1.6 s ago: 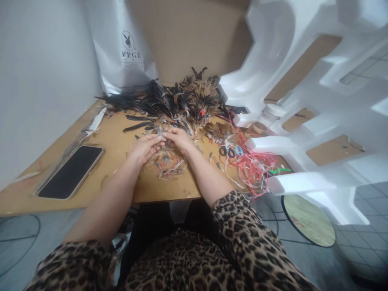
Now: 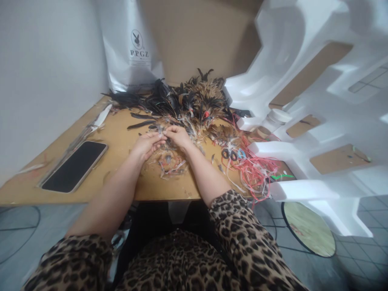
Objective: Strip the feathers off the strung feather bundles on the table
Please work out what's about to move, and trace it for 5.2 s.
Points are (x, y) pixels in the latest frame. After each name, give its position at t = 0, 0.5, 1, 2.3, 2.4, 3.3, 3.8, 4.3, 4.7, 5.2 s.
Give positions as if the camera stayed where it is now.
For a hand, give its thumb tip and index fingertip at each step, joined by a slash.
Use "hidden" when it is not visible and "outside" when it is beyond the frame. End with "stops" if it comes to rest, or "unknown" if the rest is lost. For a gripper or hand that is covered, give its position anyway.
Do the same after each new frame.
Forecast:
small bunch of brown feathers: (160, 128) (157, 127) (151, 124) (161, 128) (162, 128) (161, 128) (162, 129) (153, 125) stops
left hand: (163, 136)/(163, 135) (161, 135)/(160, 135) (155, 130)/(154, 132) (164, 138)/(165, 138) (164, 138)/(165, 138) (164, 137)/(164, 137) (166, 140)/(166, 139) (157, 133)/(158, 133) stops
right hand: (163, 132)/(165, 133) (164, 131)/(163, 133) (166, 143)/(166, 144) (162, 132)/(166, 134) (163, 132)/(165, 134) (164, 133)/(167, 134) (163, 133)/(168, 136) (171, 142)/(172, 144) (171, 145)/(171, 148) (170, 136)/(171, 135)

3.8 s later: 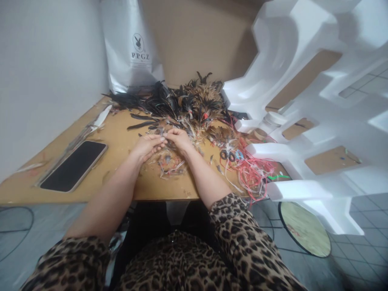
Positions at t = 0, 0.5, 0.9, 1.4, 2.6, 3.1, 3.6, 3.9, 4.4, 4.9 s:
small bunch of brown feathers: (162, 129) (153, 126) (152, 125) (151, 125) (162, 131) (155, 128) (160, 130) stops
left hand: (165, 140)/(165, 140) (157, 133)/(157, 134) (157, 133)/(156, 133) (156, 133)/(156, 133) (164, 141)/(166, 139) (159, 137)/(159, 135) (162, 139)/(163, 137) (163, 140)/(163, 138) (163, 137)/(162, 137) (166, 140)/(166, 140)
right hand: (163, 134)/(168, 137) (170, 143)/(172, 145) (171, 146)/(170, 149) (170, 137)/(171, 136) (165, 131)/(170, 135) (175, 125)/(176, 126) (169, 132)/(166, 131) (166, 134)/(165, 133) (171, 128)/(170, 130) (162, 134)/(166, 135)

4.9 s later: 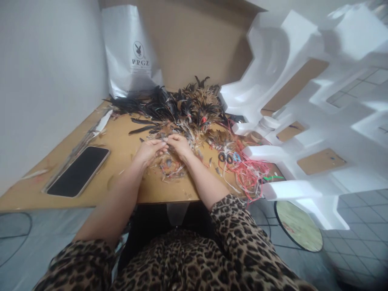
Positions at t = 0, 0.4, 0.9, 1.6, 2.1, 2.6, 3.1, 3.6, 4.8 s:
small bunch of brown feathers: (161, 134) (158, 132) (144, 128) (157, 133) (156, 133) (155, 133) (148, 129) (151, 131) (144, 129)
left hand: (168, 144)/(167, 144) (162, 139)/(162, 140) (151, 135)/(151, 134) (160, 141)/(161, 140) (161, 141)/(161, 140) (162, 141)/(161, 140) (154, 137)/(154, 137) (158, 139)/(158, 138) (151, 135)/(152, 136)

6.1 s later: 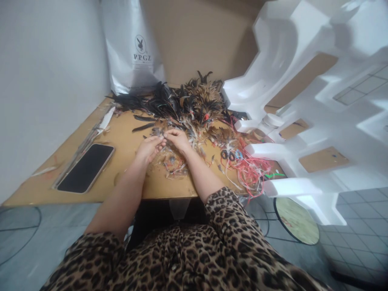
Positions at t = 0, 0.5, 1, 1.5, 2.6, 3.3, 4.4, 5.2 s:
small bunch of brown feathers: (159, 129) (136, 122) (141, 123) (156, 129) (159, 129) (159, 128) (134, 120) (136, 122)
left hand: (164, 138)/(164, 138) (145, 129)/(145, 131) (148, 130)/(148, 132) (160, 136)/(160, 136) (164, 137)/(162, 138) (164, 139)/(164, 140) (142, 126)/(142, 131) (144, 128)/(144, 131)
right hand: (164, 135)/(164, 135) (166, 139)/(165, 139) (165, 138)/(165, 140) (165, 133)/(165, 134) (162, 133)/(166, 135) (161, 132)/(167, 136) (157, 144)/(159, 144) (164, 143)/(164, 145)

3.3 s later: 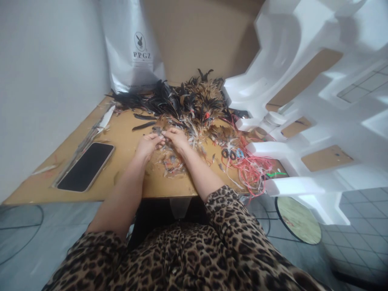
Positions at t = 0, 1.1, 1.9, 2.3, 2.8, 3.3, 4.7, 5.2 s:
small bunch of brown feathers: (159, 127) (134, 119) (136, 121) (146, 122) (139, 121) (143, 123) (156, 126) (157, 127)
left hand: (164, 137)/(164, 138) (142, 125)/(142, 129) (144, 126)/(144, 130) (152, 129)/(151, 132) (147, 128)/(147, 131) (148, 128)/(148, 131) (158, 135)/(160, 133) (160, 136)/(161, 134)
right hand: (161, 131)/(167, 135) (157, 143)/(159, 143) (164, 142)/(164, 144) (165, 134)/(165, 135) (172, 136)/(174, 137) (169, 135)/(168, 136) (171, 130)/(166, 129) (169, 131)/(164, 131)

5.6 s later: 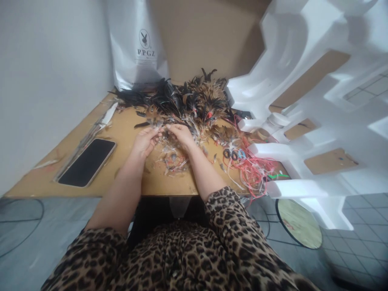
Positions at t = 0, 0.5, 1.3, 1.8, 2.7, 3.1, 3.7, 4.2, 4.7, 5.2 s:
small bunch of brown feathers: (157, 122) (161, 123) (151, 118) (146, 118) (162, 126) (164, 124) (153, 122) (160, 124) stops
left hand: (160, 129)/(160, 130) (161, 132)/(162, 131) (157, 127)/(156, 131) (153, 126)/(153, 129) (166, 135)/(168, 133) (167, 137)/(167, 135) (158, 130)/(158, 128) (163, 134)/(164, 131) (164, 135)/(164, 134) (164, 133)/(163, 134)
right hand: (167, 124)/(168, 132) (167, 126)/(169, 129) (171, 130)/(171, 132) (173, 137)/(174, 138) (173, 134)/(174, 134) (174, 132)/(175, 134) (164, 130)/(165, 130) (167, 127)/(169, 129) (169, 126)/(171, 128) (164, 128)/(167, 131)

